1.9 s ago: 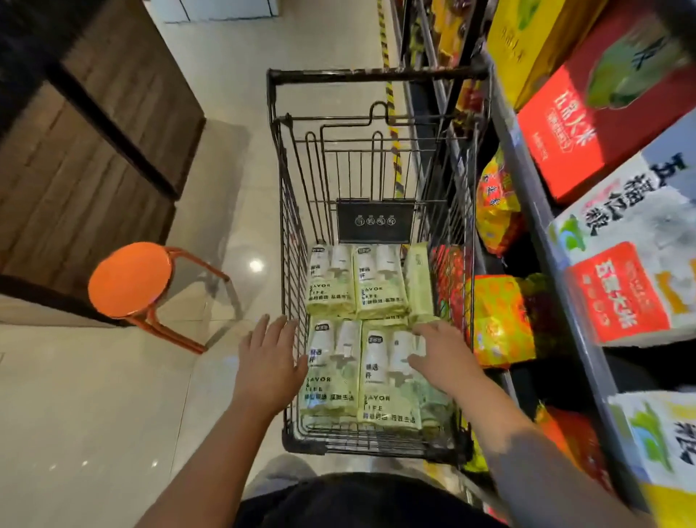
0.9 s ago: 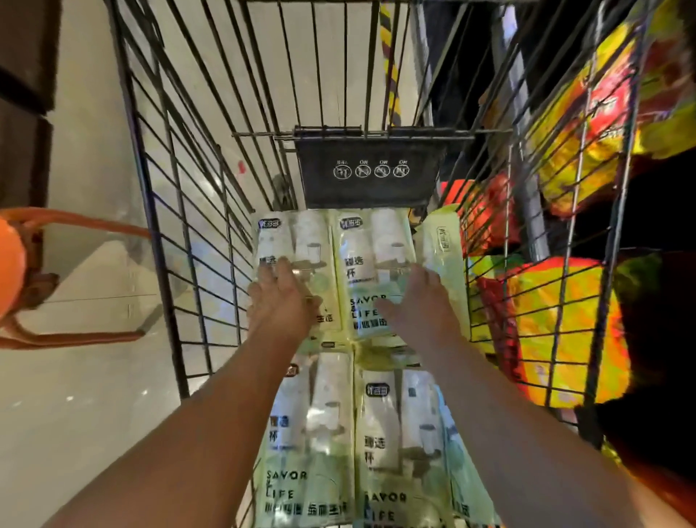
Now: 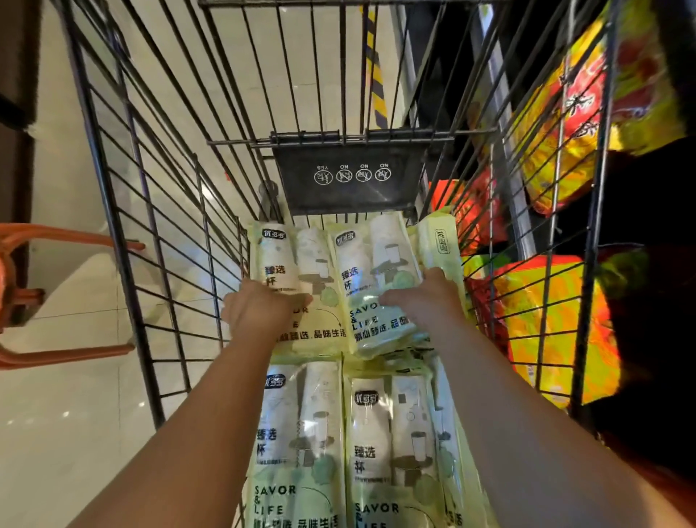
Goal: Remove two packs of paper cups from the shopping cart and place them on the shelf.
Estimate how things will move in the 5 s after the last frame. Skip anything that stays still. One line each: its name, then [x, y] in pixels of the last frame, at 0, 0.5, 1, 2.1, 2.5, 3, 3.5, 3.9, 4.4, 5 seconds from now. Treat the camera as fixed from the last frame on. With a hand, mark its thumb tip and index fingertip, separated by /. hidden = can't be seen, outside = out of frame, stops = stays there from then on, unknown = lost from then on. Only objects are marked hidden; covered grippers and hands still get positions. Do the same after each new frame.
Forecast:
green pack of paper cups: [296, 285] [304, 291] [283, 366] hidden hidden hidden hidden hidden hidden hidden
green pack of paper cups: [376, 281] [387, 293] [497, 347] hidden hidden hidden hidden hidden hidden hidden
left hand: [321, 290]/[268, 294] [345, 331]/[277, 309] outside/[227, 407] unknown
right hand: [373, 297]/[420, 277] [375, 325]/[427, 283] [512, 501]/[529, 365] unknown

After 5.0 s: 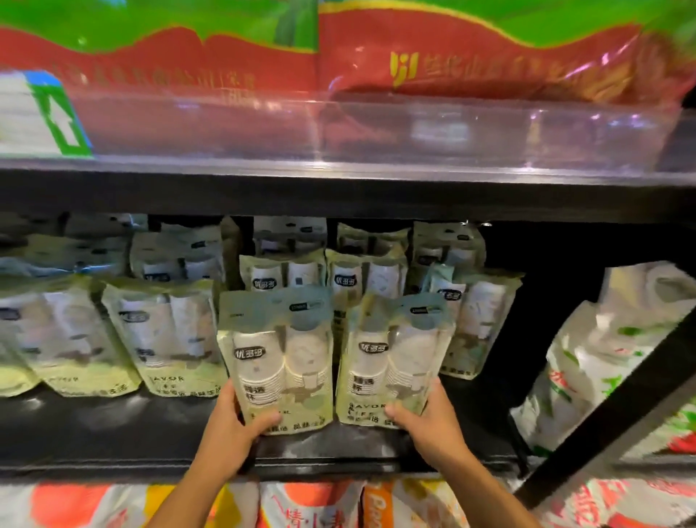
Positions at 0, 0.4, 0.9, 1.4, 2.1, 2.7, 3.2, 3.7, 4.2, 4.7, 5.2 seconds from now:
green pack of paper cups: [278, 359] [280, 339] [280, 325] [285, 330] [285, 330] [285, 330] hidden hidden hidden hidden hidden
green pack of paper cups: [394, 359] [389, 342] [380, 334] [378, 333] [378, 333] hidden hidden hidden hidden hidden hidden
left hand: [279, 421]/[257, 386] [279, 391]/[263, 363] [270, 378]/[257, 367] [262, 440]/[247, 425] outside outside unknown
right hand: [384, 413]/[400, 374] [388, 392]/[409, 371] [382, 382]/[399, 369] [406, 456]/[406, 428] outside outside outside outside outside outside outside

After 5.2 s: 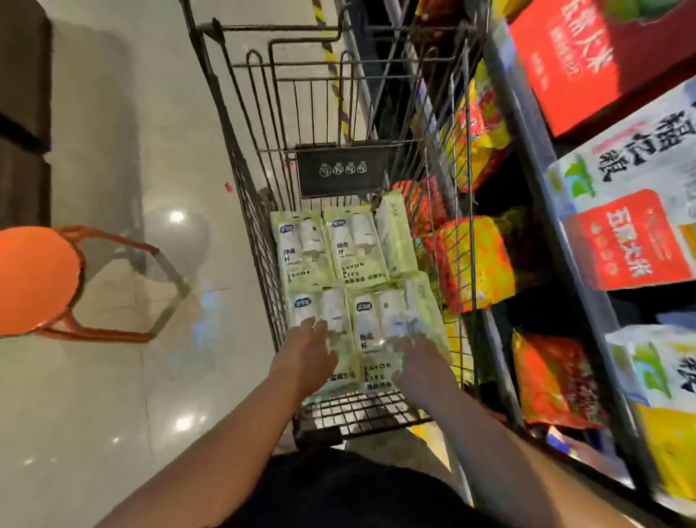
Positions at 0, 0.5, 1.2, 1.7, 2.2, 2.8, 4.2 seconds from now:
green pack of paper cups: [322, 337] [322, 337] [334, 334] [337, 338] [336, 323] [351, 325] outside
green pack of paper cups: [381, 335] [381, 335] [390, 333] [388, 333] [387, 334] [413, 318] hidden
left hand: [335, 347]/[320, 318] [338, 348]/[296, 325] [351, 342]/[294, 336] [368, 340]/[312, 339] [350, 343]/[317, 315] [371, 349]/[338, 313] unknown
right hand: [397, 371]/[394, 342] [380, 358]/[398, 318] [379, 346]/[417, 319] [390, 337]/[417, 314] [385, 366]/[412, 320] [404, 339]/[427, 309] unknown

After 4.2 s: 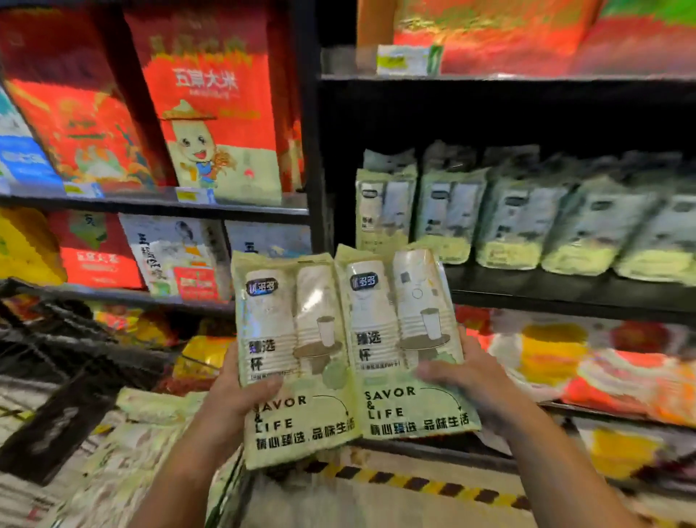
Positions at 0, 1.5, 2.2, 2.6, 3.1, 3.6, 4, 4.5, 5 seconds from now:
green pack of paper cups: [294, 357] outside outside outside outside outside outside outside outside
green pack of paper cups: [407, 340] outside outside outside outside outside stops
left hand: [280, 399]/[265, 339] outside outside outside outside outside outside outside outside
right hand: [404, 376]/[412, 327] outside outside outside outside outside outside outside outside

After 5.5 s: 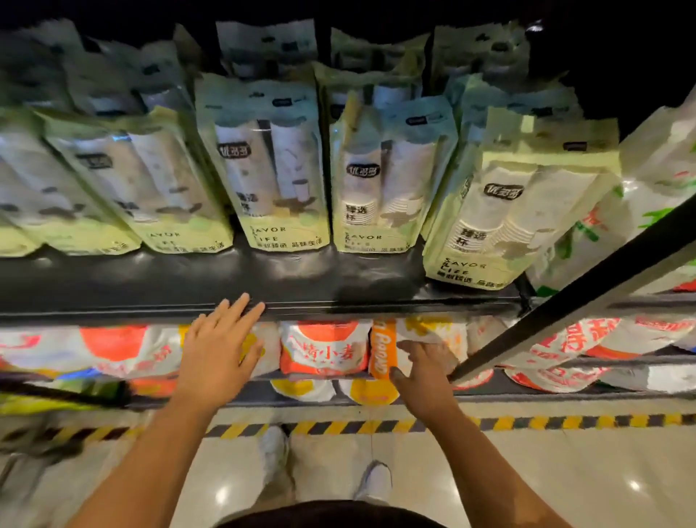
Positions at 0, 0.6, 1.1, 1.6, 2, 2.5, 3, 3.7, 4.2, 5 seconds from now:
left hand: [260, 341]/[260, 311] outside outside outside outside outside outside outside outside outside
right hand: [393, 368]/[398, 344] [149, 439]/[155, 397] outside outside outside outside outside outside outside outside

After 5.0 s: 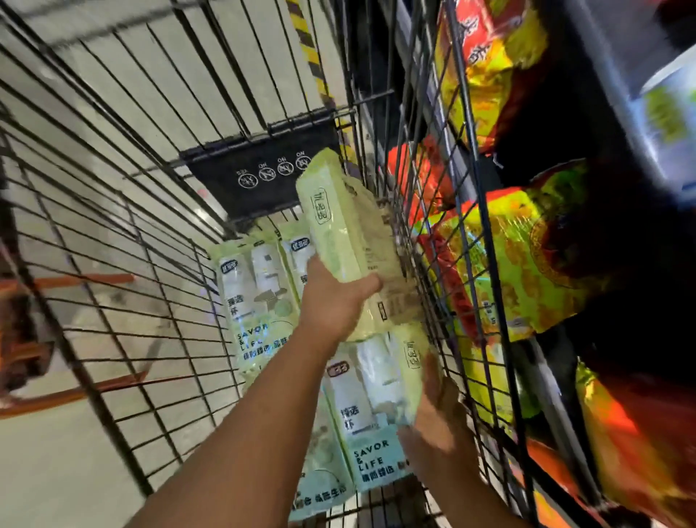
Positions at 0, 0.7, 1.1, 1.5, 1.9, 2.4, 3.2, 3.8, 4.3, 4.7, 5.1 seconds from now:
green pack of paper cups: [350, 245] outside hidden hidden hidden hidden hidden hidden hidden hidden hidden
green pack of paper cups: [411, 370] outside hidden hidden hidden hidden hidden hidden hidden hidden hidden
left hand: [381, 277]/[333, 259] outside unknown

